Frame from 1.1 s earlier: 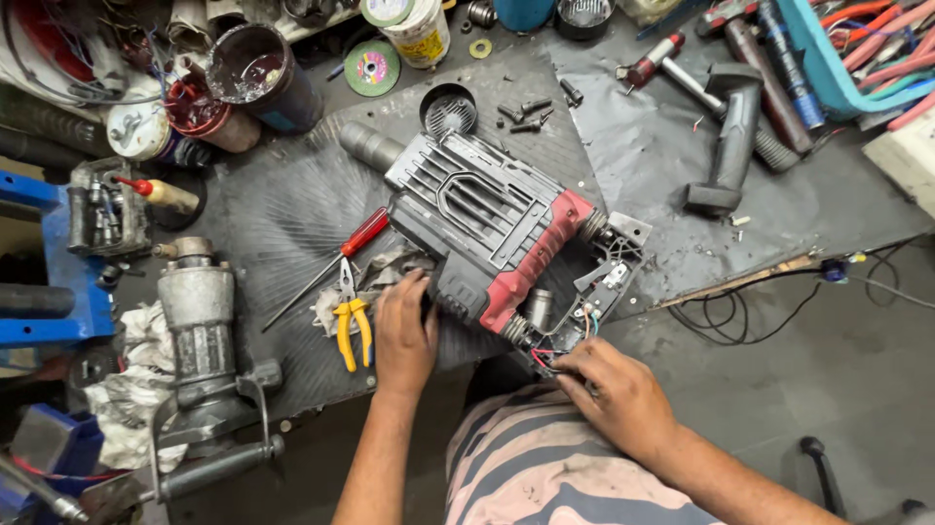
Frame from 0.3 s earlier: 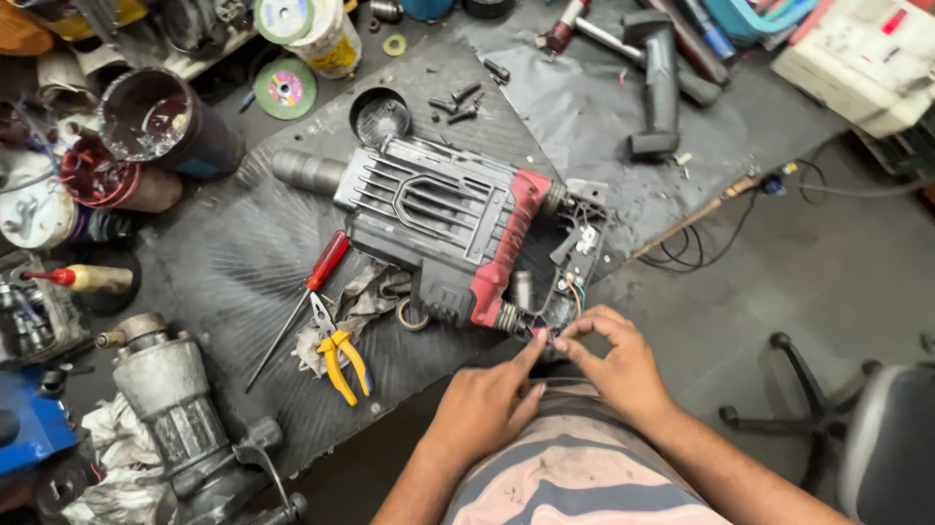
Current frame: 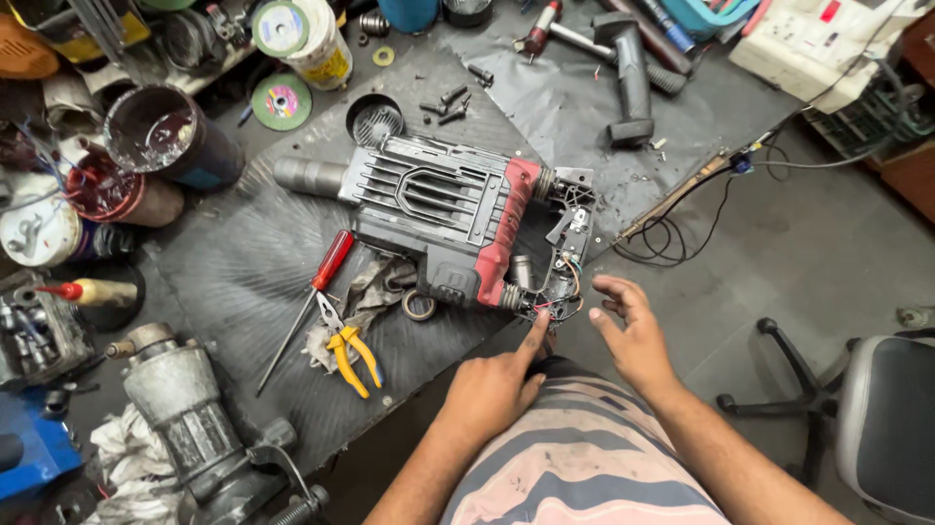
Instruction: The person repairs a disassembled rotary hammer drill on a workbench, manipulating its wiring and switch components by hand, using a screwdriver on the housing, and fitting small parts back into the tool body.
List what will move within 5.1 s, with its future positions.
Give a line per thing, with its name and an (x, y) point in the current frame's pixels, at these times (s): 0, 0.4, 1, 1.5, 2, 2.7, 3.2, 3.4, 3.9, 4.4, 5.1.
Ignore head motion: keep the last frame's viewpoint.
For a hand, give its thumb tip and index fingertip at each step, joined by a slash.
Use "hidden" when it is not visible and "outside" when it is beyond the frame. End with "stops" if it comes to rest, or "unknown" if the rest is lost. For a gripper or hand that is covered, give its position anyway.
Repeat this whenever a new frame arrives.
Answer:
bundle of coloured drill wires: (557, 303) (568, 292) (550, 297) (539, 308) (544, 308) (544, 295) stops
left hand: (542, 383)/(541, 309) (560, 355)/(552, 299) (552, 343)/(534, 321) (549, 337)/(530, 330) (568, 324)/(544, 312) (547, 320)/(547, 302) (536, 325)/(538, 311) (538, 324)/(544, 293) (540, 324)/(535, 293) (547, 320)/(536, 297) (549, 317)/(537, 300)
right hand: (586, 311)/(587, 283) (598, 308)/(582, 295) (561, 316)/(560, 299) (579, 293)/(561, 275) (573, 281)/(554, 282) (571, 275)/(552, 280) (571, 279)/(556, 283) (572, 284)/(553, 284) (558, 299)/(539, 280) (555, 291)/(539, 275) (561, 284)/(539, 278)

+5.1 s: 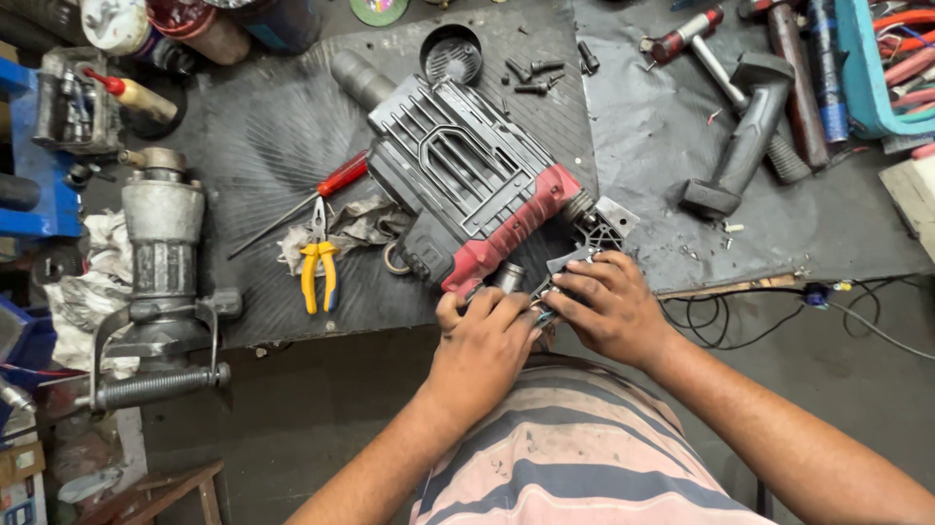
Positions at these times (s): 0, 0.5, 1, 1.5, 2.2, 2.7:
bundle of coloured drill wires: (541, 315) (533, 324) (515, 337) (511, 337) (495, 337) (505, 334)
left hand: (534, 338)/(532, 316) (527, 357)/(521, 323) (511, 362)/(505, 339) (498, 356)/(494, 339) (488, 360)/(485, 349) (495, 345)/(494, 336)
right hand: (568, 312)/(548, 296) (563, 324)/(551, 299) (545, 352)/(534, 335) (535, 363)/(532, 339) (501, 340)/(514, 327) (517, 336)/(514, 322)

